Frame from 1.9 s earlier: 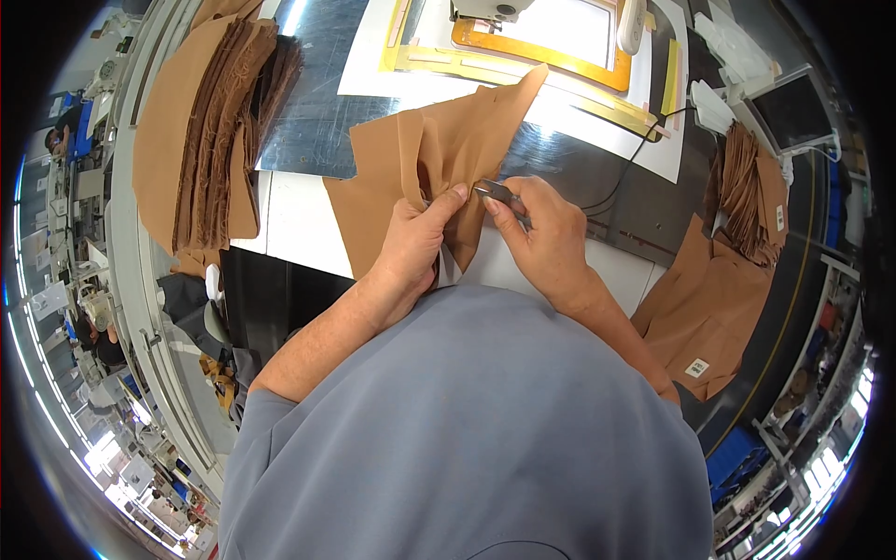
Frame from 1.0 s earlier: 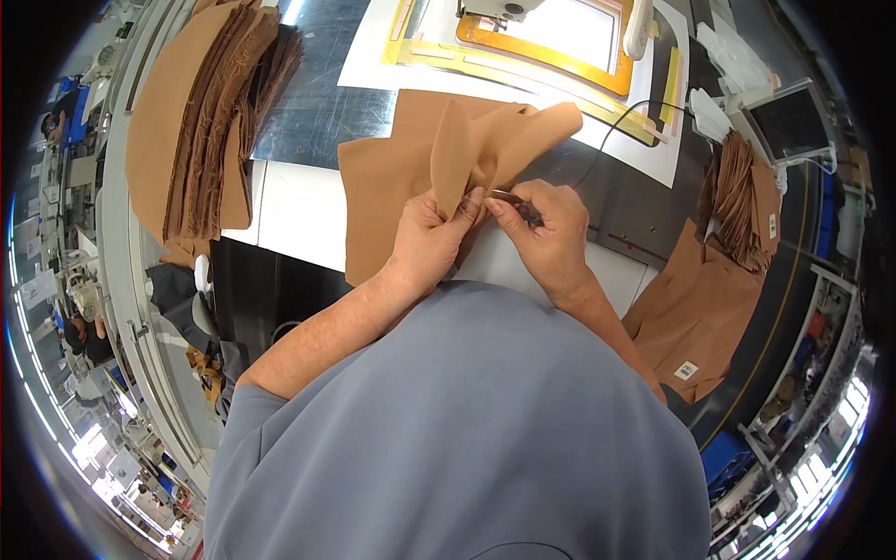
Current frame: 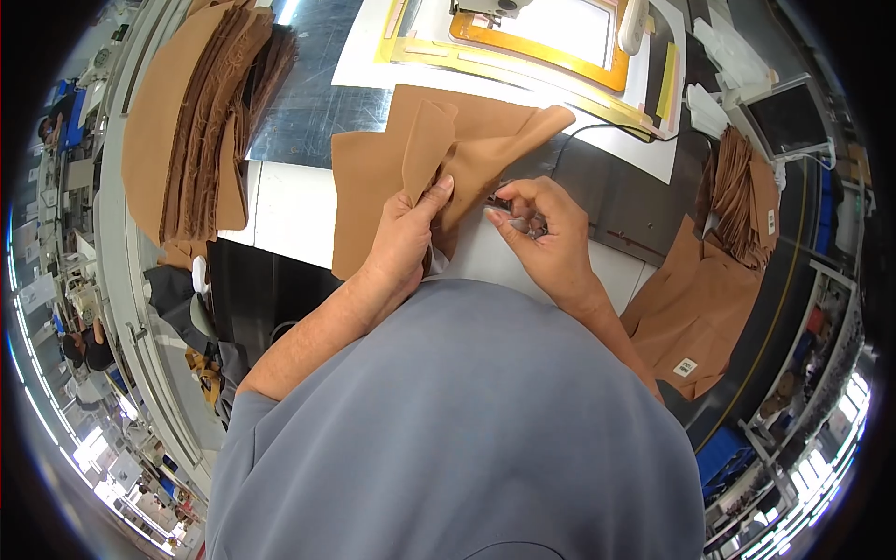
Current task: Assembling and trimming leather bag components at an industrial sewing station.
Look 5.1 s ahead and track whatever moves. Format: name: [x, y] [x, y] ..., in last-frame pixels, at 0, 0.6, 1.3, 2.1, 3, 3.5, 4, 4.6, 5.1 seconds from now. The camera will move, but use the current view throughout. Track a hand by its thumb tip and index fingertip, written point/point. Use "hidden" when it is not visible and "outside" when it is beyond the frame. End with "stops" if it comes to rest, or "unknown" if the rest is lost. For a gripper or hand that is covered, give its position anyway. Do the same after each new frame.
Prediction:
brown bag panel with labelled pocket: [431, 162] [385, 148] [411, 132] [417, 136] [420, 136] [423, 137] [418, 134] stops
metal thread snips: [515, 211] [547, 212] [511, 219] [476, 226] [476, 227] [477, 226] [489, 137] [498, 135] [506, 141]
left hand: [446, 174]/[459, 175] [365, 132]/[355, 115] [470, 216]/[468, 203] [432, 140]/[443, 133] [435, 147]/[458, 137] [440, 124]/[451, 112] [448, 181]/[454, 140] [449, 182]/[451, 145] [454, 168]/[456, 142]
right hand: [490, 220]/[503, 197] [512, 201]/[526, 201] [529, 212]/[523, 186] [487, 213]/[462, 186] [488, 215]/[465, 192] [484, 218]/[468, 195] [480, 141]/[491, 139] [488, 141]/[501, 151] [489, 145]/[498, 151]

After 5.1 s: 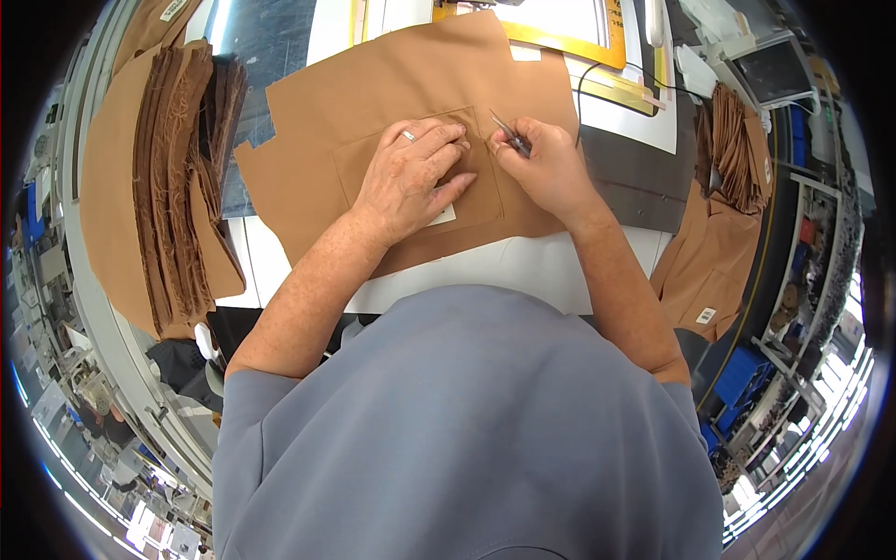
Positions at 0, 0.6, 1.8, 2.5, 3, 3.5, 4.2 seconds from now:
metal thread snips: [514, 137] [507, 162] [502, 165] [514, 166] [497, 129] [486, 124] [522, 138]
left hand: [465, 177]/[463, 150] [470, 146]/[471, 138] [456, 147]/[466, 136] [464, 155]/[471, 145] stops
right hand: [498, 145]/[505, 149] [497, 170]/[493, 148] [505, 168]/[481, 135] [503, 173]/[496, 141] [496, 139]/[504, 122] [483, 139]/[500, 125] [507, 148]/[523, 136]

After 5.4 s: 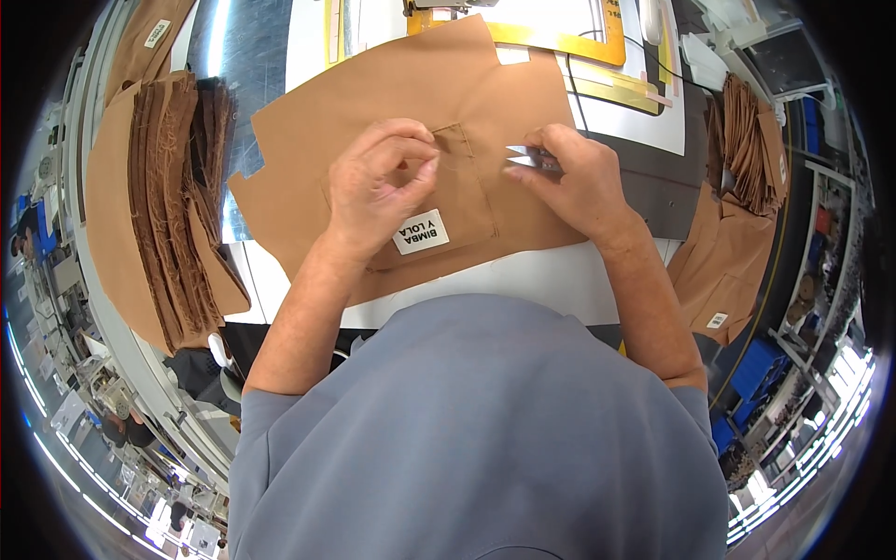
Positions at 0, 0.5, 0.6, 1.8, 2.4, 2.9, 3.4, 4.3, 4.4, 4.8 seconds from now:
metal thread snips: [533, 158] [481, 156] [476, 159] [661, 163] stops
left hand: [425, 158]/[428, 157] [447, 270]/[441, 248] [442, 230]/[435, 189] [481, 219]/[443, 111] [480, 219]/[449, 117] [486, 265]/[478, 178] [494, 253]/[476, 173] [379, 163]/[411, 153] stops
right hand: [518, 167]/[530, 156] [483, 164]/[486, 151] [481, 167]/[485, 155] [466, 156]/[475, 147] [534, 146]/[546, 144] [498, 202]/[501, 162] [543, 194]/[546, 202] [501, 168]/[499, 155] [502, 169]/[498, 156] [505, 177]/[491, 161]

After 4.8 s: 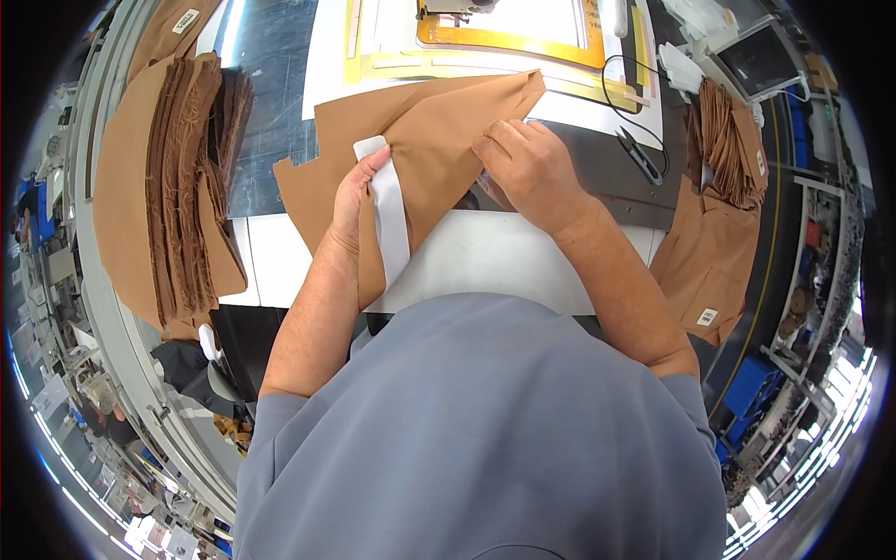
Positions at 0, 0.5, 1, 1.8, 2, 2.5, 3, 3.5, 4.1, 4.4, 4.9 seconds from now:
left hand: [385, 150]/[412, 146] [385, 150]/[413, 147] [388, 153]/[416, 148] [387, 151]/[414, 147] [387, 152]/[416, 148] [390, 153]/[417, 149] [394, 157]/[416, 159] [400, 156]/[417, 159] [408, 158]/[421, 161] stops
right hand: [497, 166]/[485, 149] [501, 157]/[494, 144] [496, 164]/[485, 148] [509, 150]/[512, 141] [492, 153]/[497, 144] [518, 147]/[526, 141] [455, 166]/[457, 155] [468, 160]/[471, 156] [482, 173]/[480, 166] [481, 167]/[477, 160] [484, 177]/[478, 167]

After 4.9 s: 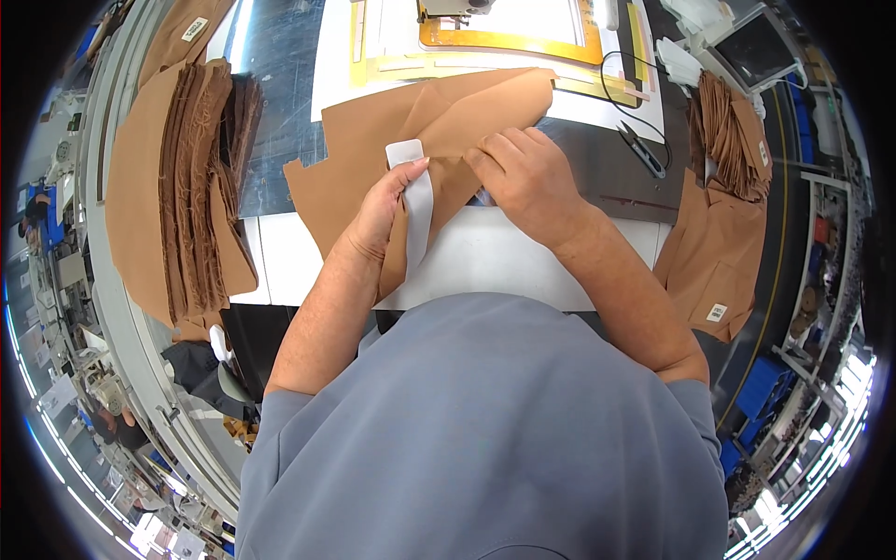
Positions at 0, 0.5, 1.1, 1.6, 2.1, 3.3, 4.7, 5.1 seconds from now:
left hand: [419, 158]/[429, 165] [422, 159]/[433, 169] [425, 161]/[435, 169] [425, 161]/[436, 168] [426, 161]/[438, 168] [428, 165]/[441, 173] [449, 170]/[457, 181] [464, 188]/[459, 188]
right hand: [487, 174]/[481, 163] [489, 168]/[493, 167] [492, 178]/[486, 166] [495, 174]/[499, 171] [492, 172]/[493, 169] [491, 176]/[499, 171] [504, 179]/[509, 173] [523, 204]/[525, 206]

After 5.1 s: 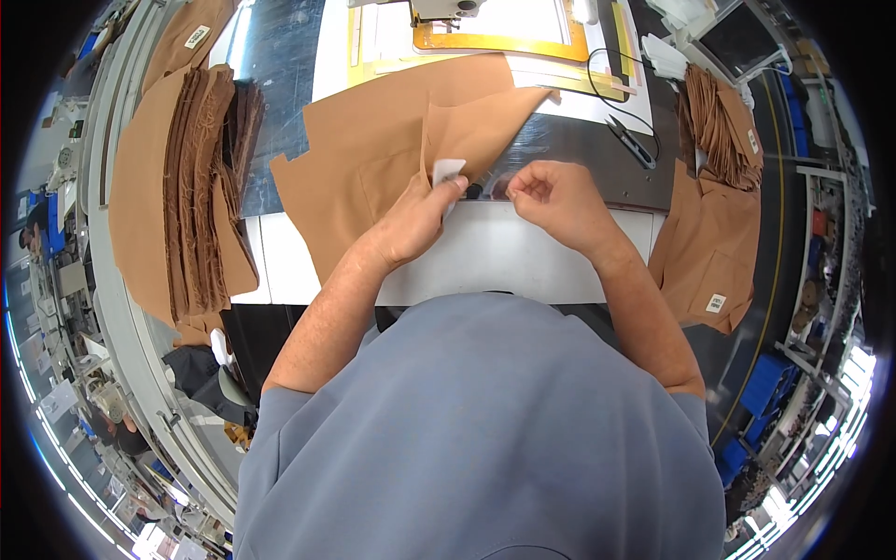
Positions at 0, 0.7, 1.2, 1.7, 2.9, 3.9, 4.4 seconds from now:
brown bag panel with labelled pocket: [403, 157] [417, 162] [416, 160] [420, 164] [417, 157] [358, 164] [177, 33]
left hand: [458, 183]/[454, 185] [455, 205]/[447, 149] [462, 175]/[456, 138] [458, 122]/[439, 114] [459, 121]/[442, 100] [307, 121]/[302, 122] [137, 22]/[134, 5]
right hand: [516, 196]/[518, 198] [472, 200]/[462, 158] [485, 194]/[479, 163] [489, 212]/[475, 193] [488, 220]/[475, 179] [562, 158]/[562, 132] [567, 166]/[570, 139]

